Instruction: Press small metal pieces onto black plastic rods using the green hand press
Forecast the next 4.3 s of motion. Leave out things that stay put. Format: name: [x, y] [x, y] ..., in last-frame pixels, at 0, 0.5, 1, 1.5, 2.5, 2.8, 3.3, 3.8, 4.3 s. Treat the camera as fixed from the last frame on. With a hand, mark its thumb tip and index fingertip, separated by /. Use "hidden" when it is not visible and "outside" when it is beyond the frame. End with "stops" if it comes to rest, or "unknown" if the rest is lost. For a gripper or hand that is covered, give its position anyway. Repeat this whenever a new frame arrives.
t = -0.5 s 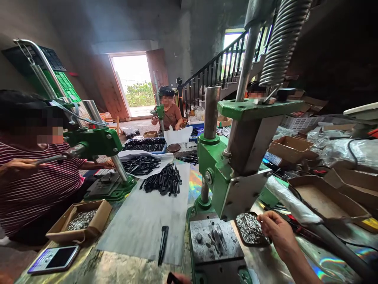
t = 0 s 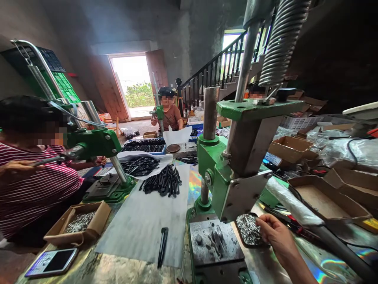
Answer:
black plastic rod: hidden [189, 283] [192, 282] [194, 281] [197, 283] [196, 269] [199, 234] [216, 228] [217, 230]
small silver metal piece: hidden [238, 255] outside outside outside outside [217, 251] hidden hidden
right hand: [255, 216]/[260, 222] [239, 255]/[237, 252] outside outside outside [221, 281]/outside [221, 273]/outside stops

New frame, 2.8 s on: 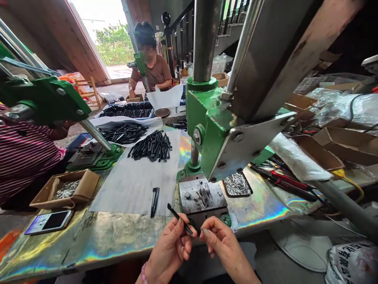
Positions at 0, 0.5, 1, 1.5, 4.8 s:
black plastic rod: [181, 220] [184, 194] [202, 187] [203, 188] [194, 187]
small silver metal piece: [194, 236] [201, 206] hidden hidden hidden
left hand: [184, 220]/[186, 220] [192, 196]/[192, 196] [208, 183]/[207, 185] [209, 183]/[208, 186] [204, 185]/[203, 190]
right hand: [203, 227]/[202, 234] [203, 220]/[204, 229] stops

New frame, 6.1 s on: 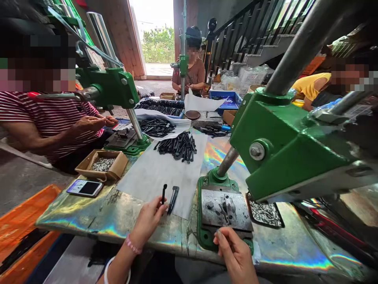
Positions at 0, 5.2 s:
left hand: [167, 203]/[168, 202] outside/[228, 282]

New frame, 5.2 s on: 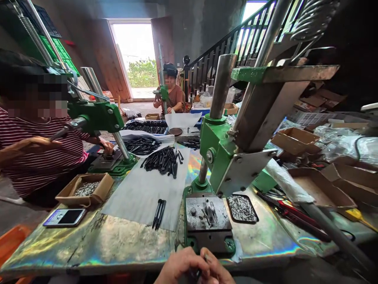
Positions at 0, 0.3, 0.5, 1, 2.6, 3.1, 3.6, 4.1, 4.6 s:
black plastic rod: [196, 273] [180, 260] [169, 249] [177, 245] [178, 253] [176, 241] [180, 240] [178, 237] [179, 241]
small silver metal piece: hidden hidden hidden hidden [243, 214] [197, 256] [189, 257] [190, 253] [192, 258]
left hand: outside/[208, 278] [188, 270]/[193, 271] [177, 251]/[181, 252] [180, 246]/[183, 244] [187, 255]/[190, 257] [182, 244]/[186, 248] [182, 237]/[186, 242] [182, 237]/[186, 242] [185, 243]/[188, 247]

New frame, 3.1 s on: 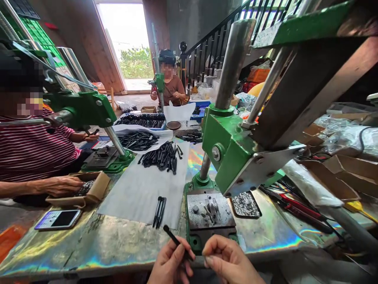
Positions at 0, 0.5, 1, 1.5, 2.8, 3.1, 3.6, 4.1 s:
black plastic rod: [178, 243] [182, 242] [180, 239] [182, 242] [213, 204] [214, 205] [215, 206] hidden
small silver metal piece: [201, 260] [193, 262] [194, 257] [196, 261] hidden hidden hidden hidden
left hand: [185, 246]/[189, 249] [184, 239]/[189, 244] [185, 239]/[188, 243] [188, 245]/[191, 249] [218, 197]/[217, 204] stops
right hand: [206, 258]/[207, 259] [192, 258]/[198, 266] [193, 251]/[198, 263] [197, 258]/[199, 256] [213, 232]/[213, 243] stops

